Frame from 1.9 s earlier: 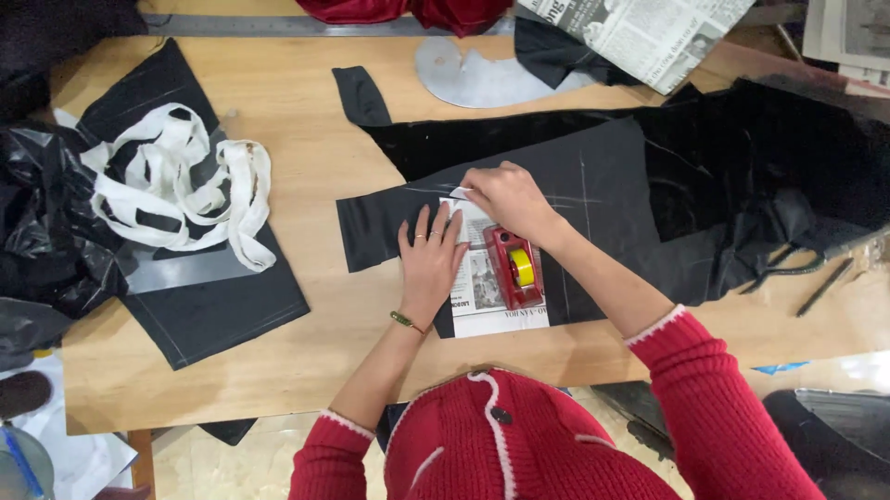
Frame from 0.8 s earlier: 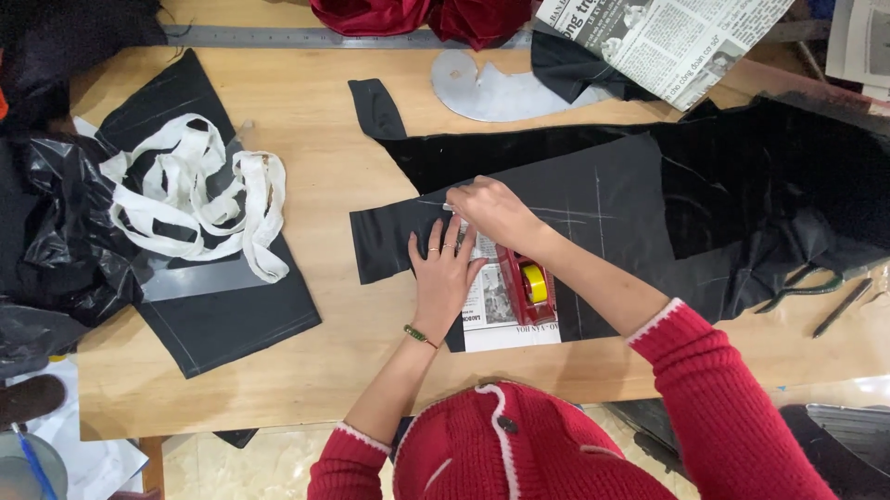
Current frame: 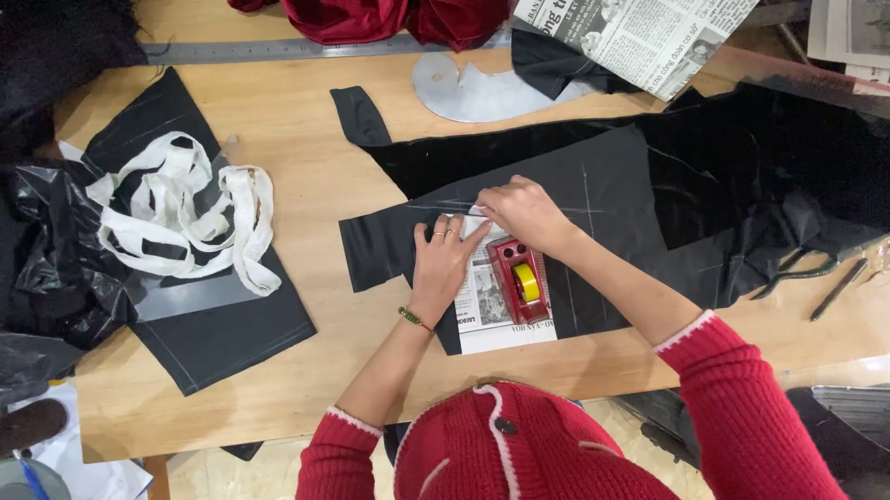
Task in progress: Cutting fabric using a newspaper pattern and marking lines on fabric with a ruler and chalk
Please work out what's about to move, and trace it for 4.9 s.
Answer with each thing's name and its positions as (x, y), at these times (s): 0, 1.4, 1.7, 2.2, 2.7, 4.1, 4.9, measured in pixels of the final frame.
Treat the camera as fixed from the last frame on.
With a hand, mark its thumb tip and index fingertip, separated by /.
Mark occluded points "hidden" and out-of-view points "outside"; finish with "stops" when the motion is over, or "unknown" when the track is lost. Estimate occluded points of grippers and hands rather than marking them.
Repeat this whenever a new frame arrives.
white tailor's chalk: (476, 210) (527, 217) (577, 212) (462, 215) (441, 215) (474, 350) (479, 370)
left hand: (461, 240)/(487, 224) (490, 232)/(525, 225) (488, 235)/(526, 223) (477, 265)/(472, 241) (476, 263)/(471, 241) (467, 337)/(472, 300) (467, 336)/(471, 301)
right hand: (479, 210)/(480, 208) (530, 216)/(533, 218) (582, 211)/(584, 211) (464, 217)/(463, 209) (445, 227)/(445, 221) (473, 356)/(477, 340) (478, 375)/(477, 360)

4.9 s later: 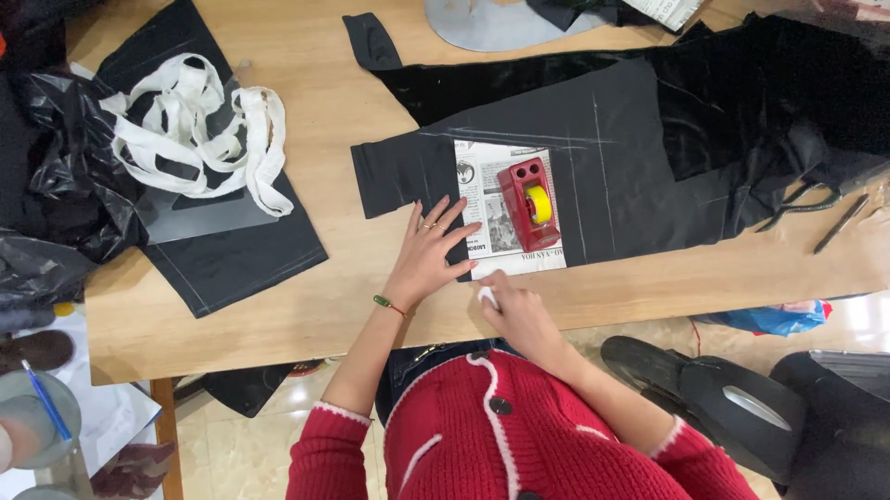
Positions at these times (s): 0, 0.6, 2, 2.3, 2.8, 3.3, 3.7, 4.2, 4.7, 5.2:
white tailor's chalk: (487, 296) (580, 236) hidden (780, 117) (803, 14) outside (746, 230) (565, 347) (559, 348) (556, 348)
folded newspaper pattern: (503, 208) (503, 208) (299, 131) (307, 140) stops
red tape dispenser with yellow tape: (531, 206) (531, 206) (714, 144) stops
clear ruler with red markings: outside outside outside outside (876, 14) outside (719, 184) (557, 221) (557, 248) (557, 257)
left hand: (475, 263)/(480, 227) (479, 220)/(452, 195) (275, 150)/(271, 162) (317, 174)/(269, 180) (387, 203)/(356, 190) (384, 203)/(352, 192) (405, 203)/(388, 182) (555, 225)/(547, 171) stops
right hand: (486, 301)/(486, 287) (584, 245)/(575, 238) (703, 140)/(734, 139) (758, 109)/(772, 115) (806, 7)/(825, 15) outside/(847, 7) (747, 231)/(740, 243) (568, 347)/(564, 362) (563, 347)/(561, 360) (560, 346)/(559, 358)

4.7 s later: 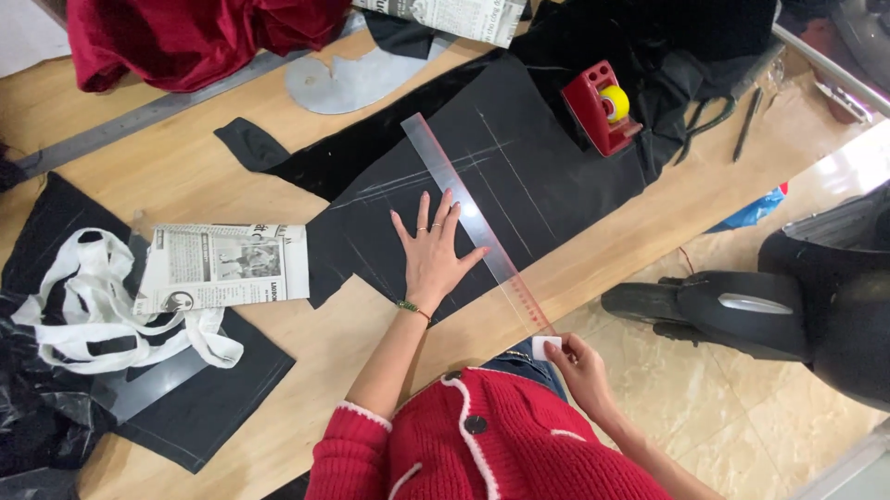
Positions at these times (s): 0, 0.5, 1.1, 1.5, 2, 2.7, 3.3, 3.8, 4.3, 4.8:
white tailor's chalk: (547, 347) (543, 349) (557, 262) (533, 224) (473, 171) (543, 286) (537, 352) (434, 366) (452, 391) (454, 393)
clear ruler with red markings: (501, 264) (504, 272) (509, 279) (510, 279) (512, 279) (511, 278) (477, 227) (333, 205) (352, 229) (359, 232)
left hand: (488, 246)/(458, 203) (487, 246)/(458, 203) (487, 246)/(458, 206) (489, 247)/(458, 206) (494, 245)/(460, 206) (492, 251)/(459, 206) (486, 250)/(445, 210) (351, 221)/(356, 223) (358, 236)/(329, 210) (372, 240)/(354, 215)
right hand: (549, 345)/(553, 358) (546, 346)/(549, 358) (559, 265)/(565, 271) (538, 225)/(536, 214) (476, 173)/(479, 157) (535, 278)/(534, 270) (541, 353)/(543, 361) (434, 362)/(452, 362) (453, 387)/(462, 393) (456, 390)/(466, 397)

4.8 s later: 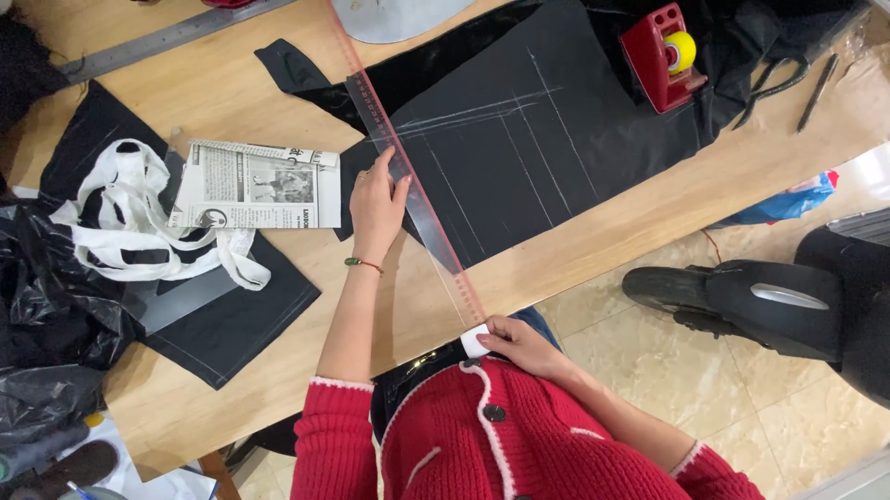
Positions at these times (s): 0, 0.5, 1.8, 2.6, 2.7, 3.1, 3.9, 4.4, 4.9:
white tailor's chalk: (476, 340) (477, 336) (477, 337) (477, 336) (479, 335) (465, 219) (465, 254) (429, 177) (483, 288)
left hand: (407, 177)/(392, 149) (414, 186)/(394, 148) (424, 202)/(402, 146) (423, 200)/(390, 142) (423, 202)/(394, 146) (422, 211)/(395, 155) (433, 223)/(396, 154) (448, 256)/(414, 182) (452, 257)/(414, 182)
right hand: (478, 337)/(487, 346) (479, 334)/(489, 341) (479, 335)/(483, 340) (478, 333)/(484, 339) (484, 332)/(492, 338) (471, 223)/(475, 219) (463, 245)/(458, 235) (436, 179)/(429, 163) (481, 280)/(473, 270)

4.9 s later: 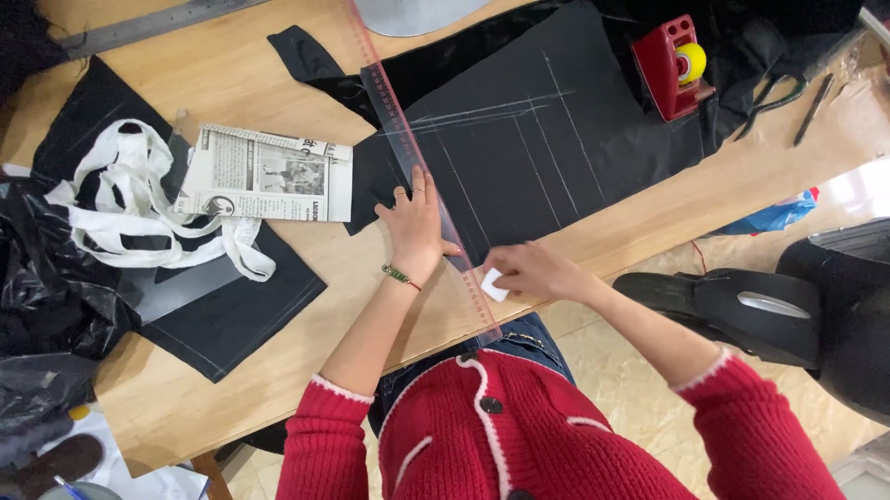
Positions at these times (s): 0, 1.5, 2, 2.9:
white tailor's chalk: (495, 285) (631, 121) (607, 113) (606, 212)
clear ruler with red markings: (410, 164) (481, 38) (469, 38) (434, 89)
left hand: (462, 254)/(428, 176) (467, 232)/(444, 197) (456, 228)/(446, 204) (473, 296)/(471, 258)
right hand: (494, 277)/(486, 266) (636, 123)/(640, 139) (609, 115)/(617, 126) (608, 213)/(596, 216)

